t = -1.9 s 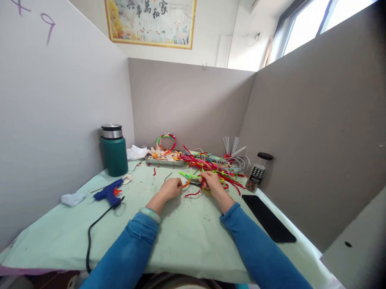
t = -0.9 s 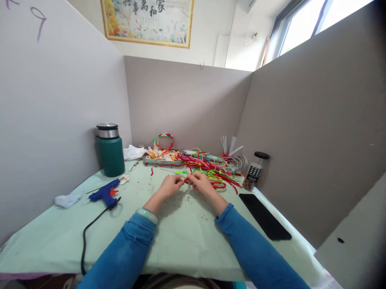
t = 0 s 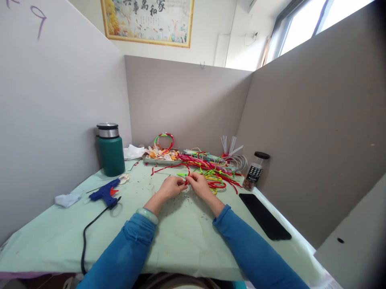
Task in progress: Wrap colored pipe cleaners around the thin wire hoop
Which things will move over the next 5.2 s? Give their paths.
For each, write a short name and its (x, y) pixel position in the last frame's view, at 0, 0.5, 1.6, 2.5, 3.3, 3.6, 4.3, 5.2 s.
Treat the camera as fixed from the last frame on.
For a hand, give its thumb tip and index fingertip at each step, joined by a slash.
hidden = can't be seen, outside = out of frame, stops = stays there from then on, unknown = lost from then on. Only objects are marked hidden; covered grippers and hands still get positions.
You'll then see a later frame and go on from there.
long red pipe cleaner: (173, 167) (172, 167) (168, 161) (184, 218) (174, 204) (173, 184) (180, 215) (179, 213)
left hand: (186, 187)/(184, 189) (186, 187)/(183, 188) (184, 182)/(184, 183) (182, 178)/(183, 180) (182, 179)/(184, 178) (181, 178)/(184, 180) (182, 176)/(183, 179) (182, 176)/(183, 176)

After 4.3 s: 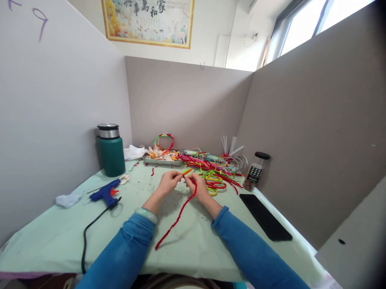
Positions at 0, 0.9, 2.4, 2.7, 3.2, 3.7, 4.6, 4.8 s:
long red pipe cleaner: (180, 215) (179, 214) (179, 214) (180, 216) (177, 207) (179, 207) (169, 168) (170, 168)
left hand: (182, 176)/(183, 179) (182, 177)/(183, 176) (177, 169)/(176, 171) (180, 169)/(178, 171) (188, 176)/(185, 178) (186, 179)/(187, 181) (189, 183)/(188, 185) (189, 182)/(188, 185)
right hand: (187, 179)/(187, 182) (187, 178)/(187, 182) (190, 174)/(187, 181) (185, 179)/(184, 185) (189, 176)/(186, 181) (194, 171)/(192, 176) (191, 174)/(191, 177) (191, 174)/(191, 176)

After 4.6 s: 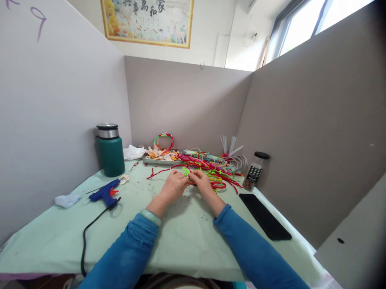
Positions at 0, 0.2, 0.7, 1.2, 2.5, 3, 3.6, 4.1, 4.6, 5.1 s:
long red pipe cleaner: (169, 169) (170, 169) (171, 169) (172, 169) (194, 152) (184, 147) (181, 150) (193, 148) (182, 152) (178, 152)
left hand: (189, 183)/(188, 185) (189, 182)/(188, 185) (187, 182)/(187, 184) (184, 178)/(183, 179) (182, 179)/(181, 181) (178, 174)/(179, 176) (177, 174)/(178, 176) (178, 175)/(179, 179) (178, 173)/(179, 178) (179, 173)/(178, 174)

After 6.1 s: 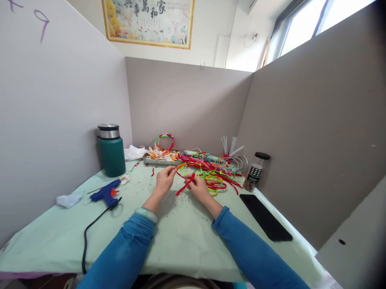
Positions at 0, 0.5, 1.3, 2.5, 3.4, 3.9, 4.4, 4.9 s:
wire hoop partly wrapped in green and orange: (182, 169) (182, 169) (189, 176) (186, 177) (183, 173) (182, 171) stops
long red pipe cleaner: (188, 182) (183, 207) (178, 207) (171, 173) (188, 152) (186, 154) (201, 164) (199, 168)
left hand: (177, 169)/(177, 170) (175, 169)/(177, 168) (189, 182)/(191, 182) (185, 180)/(185, 181) (179, 176)/(178, 176) (177, 172)/(178, 175) (178, 172)/(178, 174) (176, 172)/(177, 172)
right hand: (187, 180)/(184, 178) (190, 182)/(184, 173) (192, 172)/(188, 180) (190, 177)/(189, 176) (191, 173)/(190, 177) (184, 180)/(182, 182) (186, 177)/(183, 177) (189, 176)/(186, 175)

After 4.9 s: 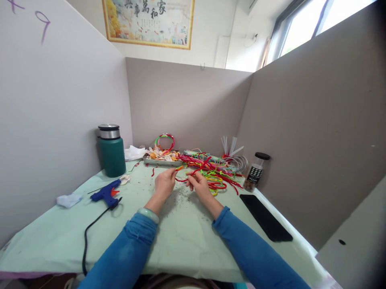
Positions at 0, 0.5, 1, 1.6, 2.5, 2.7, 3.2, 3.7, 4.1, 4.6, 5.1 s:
wire hoop partly wrapped in green and orange: (182, 171) (183, 172) (189, 177) (190, 177) (190, 177) (189, 177) (187, 176) (184, 173) (183, 173) (182, 172) (185, 176)
long red pipe cleaner: (200, 169) (185, 199) (173, 200) (179, 174) (183, 160) (183, 157) (181, 162) (199, 169) (199, 170) (192, 193) (194, 193)
left hand: (176, 172)/(177, 172) (179, 173)/(181, 171) (186, 180)/(189, 179) (190, 184)/(194, 181) (187, 180)/(189, 179) (188, 181)/(189, 179) (185, 180)/(184, 181) (181, 175)/(182, 178) (181, 175)/(181, 177) (178, 176)/(178, 174) (178, 180)/(181, 179)
right hand: (189, 176)/(187, 175) (186, 186)/(179, 181) (194, 174)/(189, 177) (193, 172)/(191, 178) (195, 170)/(194, 173) (195, 170)/(194, 172) (190, 174)/(190, 176) (188, 177)/(188, 176) (188, 176)/(187, 176) (185, 185)/(183, 177) (188, 184)/(184, 174)

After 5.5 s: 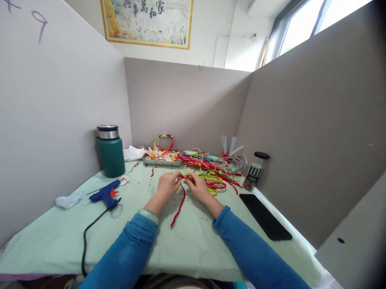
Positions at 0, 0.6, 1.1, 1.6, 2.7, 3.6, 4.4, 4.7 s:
long red pipe cleaner: (182, 201) (180, 193) (181, 171) (180, 164) (188, 161) (199, 178) (197, 189) (189, 201)
left hand: (179, 179)/(181, 176) (181, 181)/(187, 174) (183, 180)/(187, 174) (185, 182)/(188, 179) (183, 176)/(182, 176) (178, 177)/(178, 175) (179, 180)/(180, 179) (176, 180)/(180, 178)

